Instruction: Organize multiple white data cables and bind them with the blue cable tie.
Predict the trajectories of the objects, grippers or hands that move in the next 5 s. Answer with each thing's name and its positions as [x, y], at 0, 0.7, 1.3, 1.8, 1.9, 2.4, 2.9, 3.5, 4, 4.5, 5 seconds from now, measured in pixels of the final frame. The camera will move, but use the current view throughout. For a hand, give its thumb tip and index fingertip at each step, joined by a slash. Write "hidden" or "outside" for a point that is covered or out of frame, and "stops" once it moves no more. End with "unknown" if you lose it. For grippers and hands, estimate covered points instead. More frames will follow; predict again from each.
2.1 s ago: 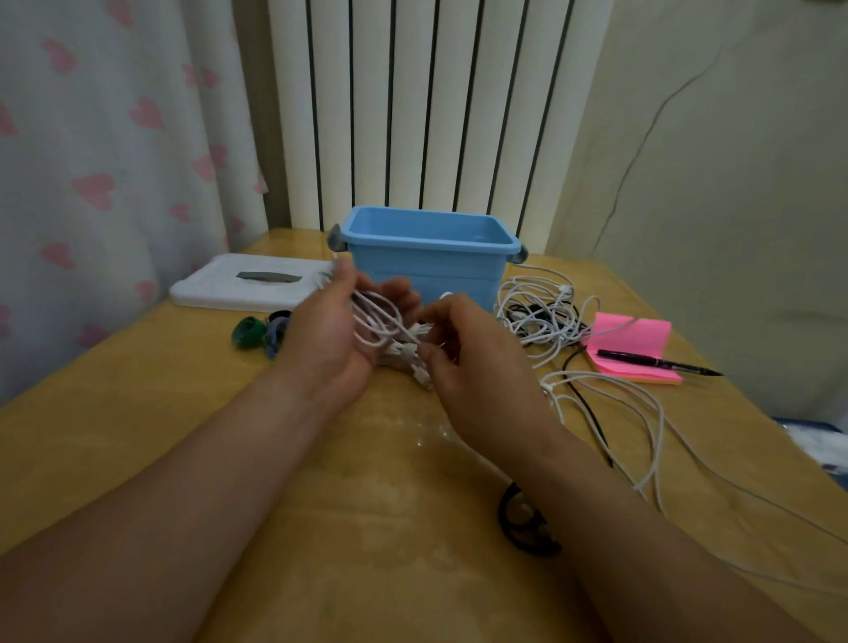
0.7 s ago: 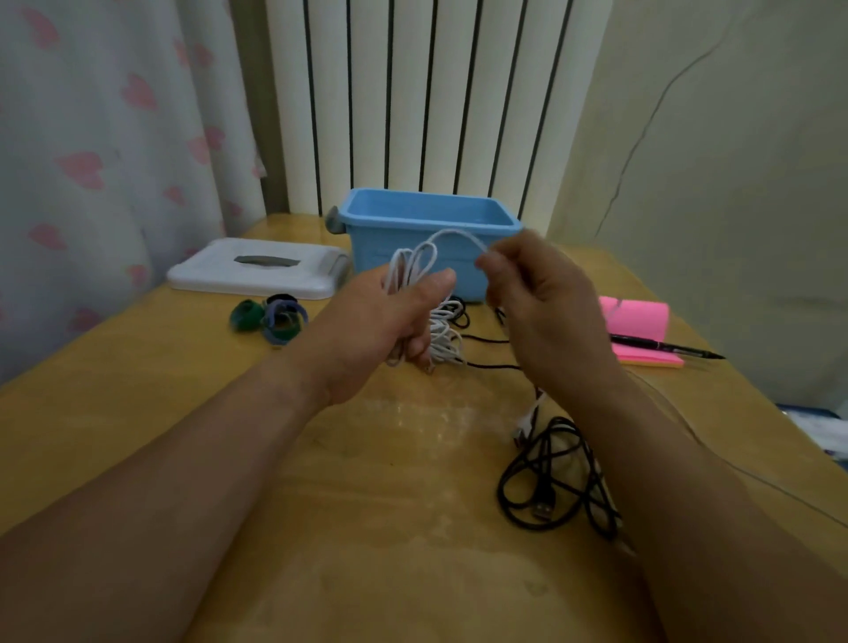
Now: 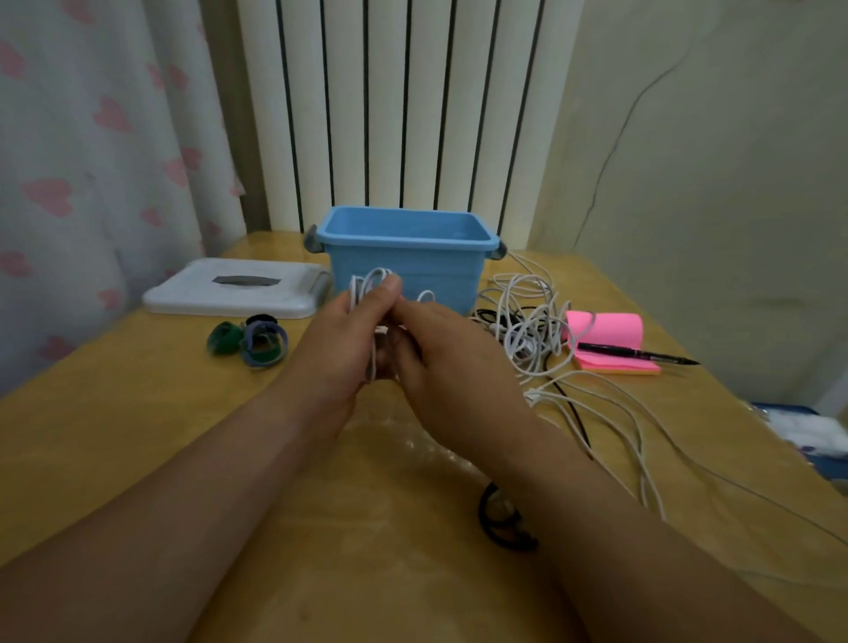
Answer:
white data cable: [370, 294] [287, 261] [398, 309] [256, 244] [316, 264] [397, 323] [378, 294] [349, 273] [325, 257] [391, 302] [266, 229]
left hand: [395, 278]/[414, 287] [329, 253]/[324, 266] [415, 299]/[421, 329] [296, 229]/[293, 265] [339, 248]/[346, 291] [434, 321]/[443, 340] [400, 287]/[414, 301] [379, 264]/[396, 274] [362, 261]/[357, 279] [417, 323]/[405, 309] [305, 211]/[308, 257]
right hand: [395, 330]/[379, 319] [443, 339]/[440, 341] [435, 312]/[437, 309] [491, 340]/[492, 348] [484, 326]/[485, 334] [458, 290]/[462, 302] [420, 306]/[417, 316] [406, 326]/[396, 318] [445, 323]/[461, 346] [426, 317]/[431, 333] [428, 350]/[443, 352]

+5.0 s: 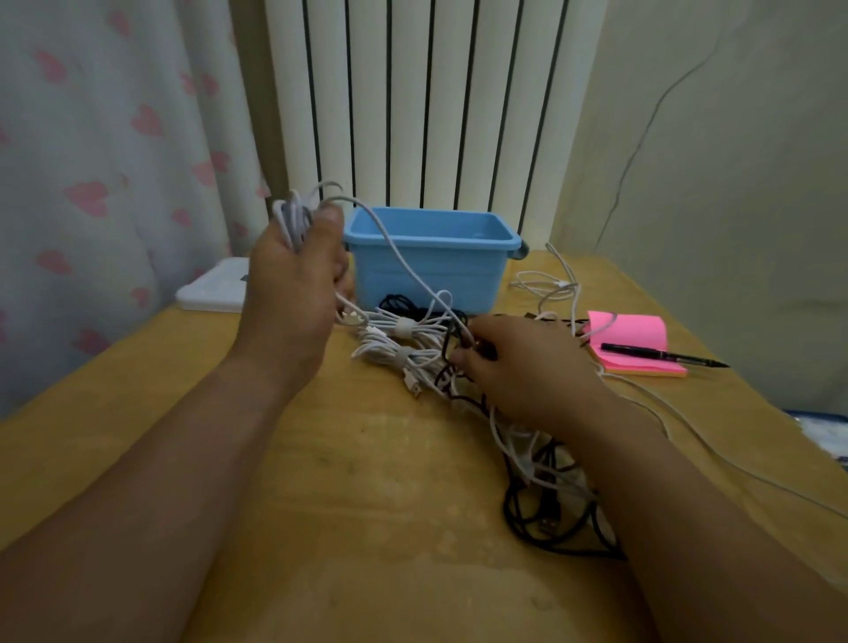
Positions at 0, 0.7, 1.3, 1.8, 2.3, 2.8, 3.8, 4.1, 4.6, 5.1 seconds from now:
white data cable: [298, 228] [370, 264] [360, 283] [364, 262] [406, 302] [314, 248] [302, 225] [407, 291] [386, 270] [319, 250]
left hand: [335, 210]/[338, 254] [400, 270]/[395, 283] [361, 230]/[389, 263] [408, 267]/[393, 286] [437, 307]/[435, 327] [355, 236]/[357, 260] [328, 210]/[333, 246] [442, 303]/[436, 322] [418, 277]/[407, 298] [357, 242]/[353, 269]
right hand: [451, 347]/[465, 350] [455, 285]/[437, 324] [412, 319]/[430, 316] [436, 312]/[438, 325] [451, 291]/[463, 285] [450, 312]/[445, 324] [426, 366]/[449, 384] [438, 329]/[444, 330] [471, 283]/[456, 299] [387, 396]/[380, 360]

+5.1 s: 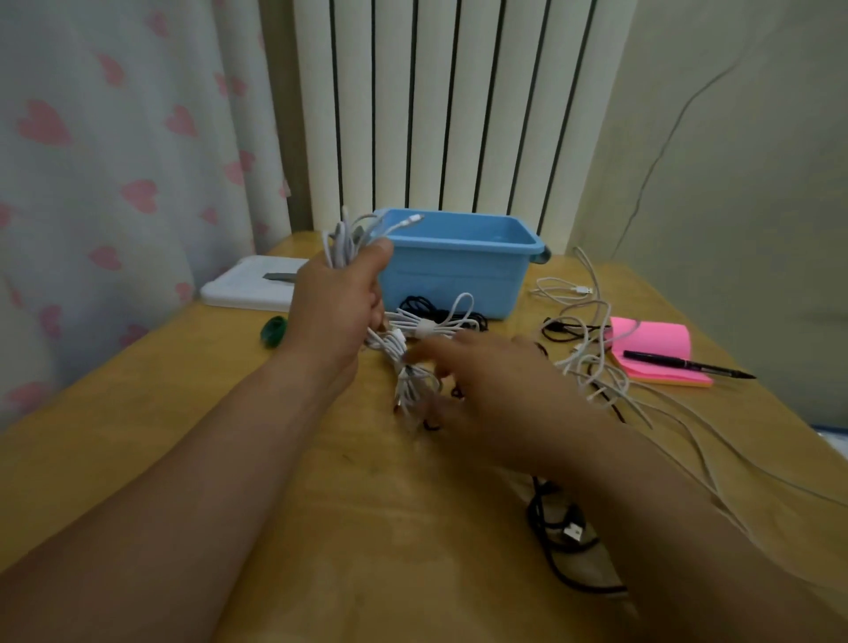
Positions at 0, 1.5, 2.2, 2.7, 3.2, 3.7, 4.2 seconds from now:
white data cable: [348, 249] [209, 272] [174, 263] [244, 274] [362, 315] [409, 301] [395, 334]
blue cable tie: [307, 328] [307, 328] [307, 328] [331, 318] [411, 336] [367, 312] [390, 312]
white cable bundle with pale tie: [409, 377] [386, 350] [439, 367] stops
left hand: [385, 243]/[381, 269] [244, 262]/[223, 286] [205, 251]/[187, 284] [278, 265]/[273, 290] [392, 312]/[394, 330] [407, 337]/[424, 340] [396, 325]/[423, 332]
right hand: [412, 396]/[404, 360] [373, 340]/[371, 353] [318, 323]/[305, 304] [334, 282]/[334, 292] [409, 321]/[406, 305] [381, 316]/[381, 339] [405, 314]/[409, 344]

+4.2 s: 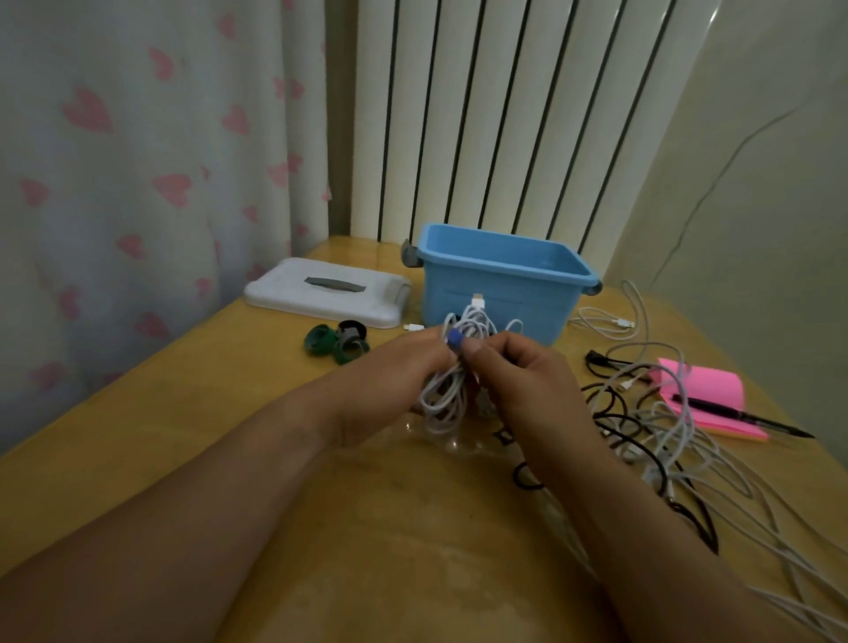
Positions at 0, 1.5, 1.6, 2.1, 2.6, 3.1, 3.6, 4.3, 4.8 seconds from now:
white data cable: [454, 361] [450, 320] [451, 321] [455, 328] [471, 349] [472, 362] [478, 339] [471, 341] [475, 331]
blue cable tie: [456, 339] [448, 316] [448, 317] [453, 320] [467, 348] [464, 359] [464, 342] stops
left hand: [456, 351]/[484, 362] [413, 295]/[453, 314] [418, 296]/[459, 316] [432, 306]/[464, 283] [456, 307]/[472, 267] [464, 322]/[503, 336] [454, 308]/[464, 334] [447, 320]/[465, 343] [464, 319]/[476, 361]
right hand: [468, 341]/[468, 372] [470, 333]/[471, 339] [471, 335]/[467, 343] [464, 344]/[449, 330] [472, 378]/[452, 316] [475, 392]/[451, 328] [478, 357]/[468, 333] [473, 357]/[459, 347] [462, 355]/[459, 343]

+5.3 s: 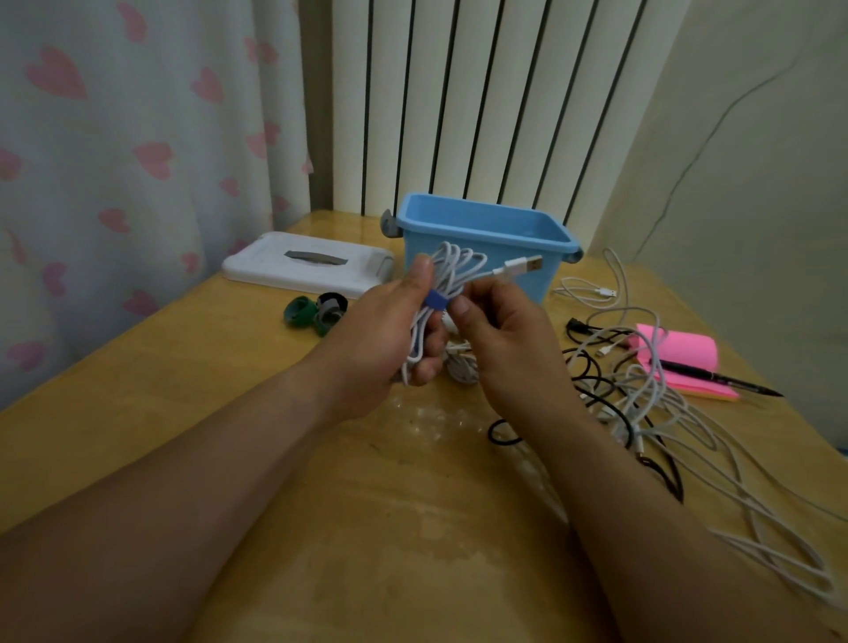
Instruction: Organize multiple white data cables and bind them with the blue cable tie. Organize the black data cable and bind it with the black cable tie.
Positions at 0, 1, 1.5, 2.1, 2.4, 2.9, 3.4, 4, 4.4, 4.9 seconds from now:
white data cable: [439, 294] [438, 281] [444, 314] [462, 279] [432, 270] [476, 345] [483, 327] [489, 320] [487, 333] [487, 333]
blue cable tie: [436, 301] [445, 293] [444, 295] [461, 287] [431, 274] [461, 354] [478, 326] [482, 323] stops
black data cable: [603, 418] [603, 418] [603, 418] [603, 418] [603, 418] [603, 418] [603, 418] [603, 418] [603, 418] [647, 472]
left hand: [427, 257]/[459, 310] [428, 265]/[445, 309] [444, 272]/[458, 298] [439, 276]/[468, 284] [413, 253]/[442, 273] [458, 366]/[479, 331] [474, 337]/[478, 298] [490, 349]/[469, 277] [530, 372]/[524, 347] outside/[694, 611]
right hand: [458, 302]/[448, 296] [464, 292]/[458, 301] [456, 297]/[461, 309] [463, 290]/[477, 302] [484, 279]/[484, 280] [502, 286]/[498, 287] [515, 291]/[531, 268] [518, 266]/[510, 274] [694, 283]/[681, 293] outside/[753, 631]

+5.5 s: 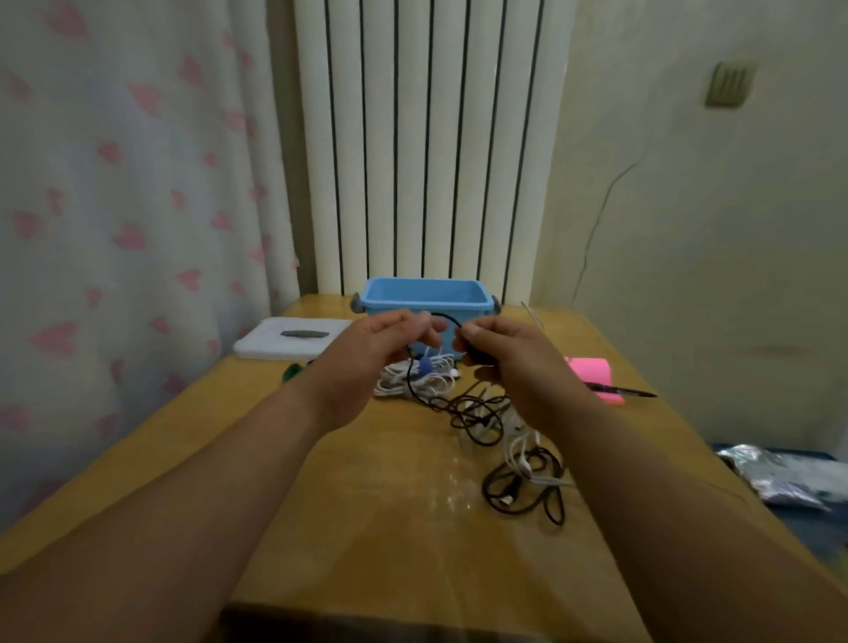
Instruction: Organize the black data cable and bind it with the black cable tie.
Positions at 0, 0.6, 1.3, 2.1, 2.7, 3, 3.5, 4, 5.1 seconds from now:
black data cable: [470, 398] [368, 392] [421, 363] [390, 350] [394, 355] [327, 364] [420, 376] [388, 352] [366, 361]
left hand: [423, 314]/[437, 346] [340, 320]/[344, 333] [418, 371]/[416, 390] [382, 325]/[403, 327] [382, 323]/[408, 338] [302, 299]/[320, 317] [432, 381]/[433, 388] [402, 330]/[412, 358] [348, 312]/[370, 341]
right hand: [467, 329]/[458, 339] [378, 413]/[377, 392] [423, 354]/[425, 357] [392, 362]/[391, 348] [397, 359]/[395, 360] [423, 370]/[427, 372] [426, 356]/[434, 359] [406, 360]/[403, 370] [376, 381]/[372, 393]

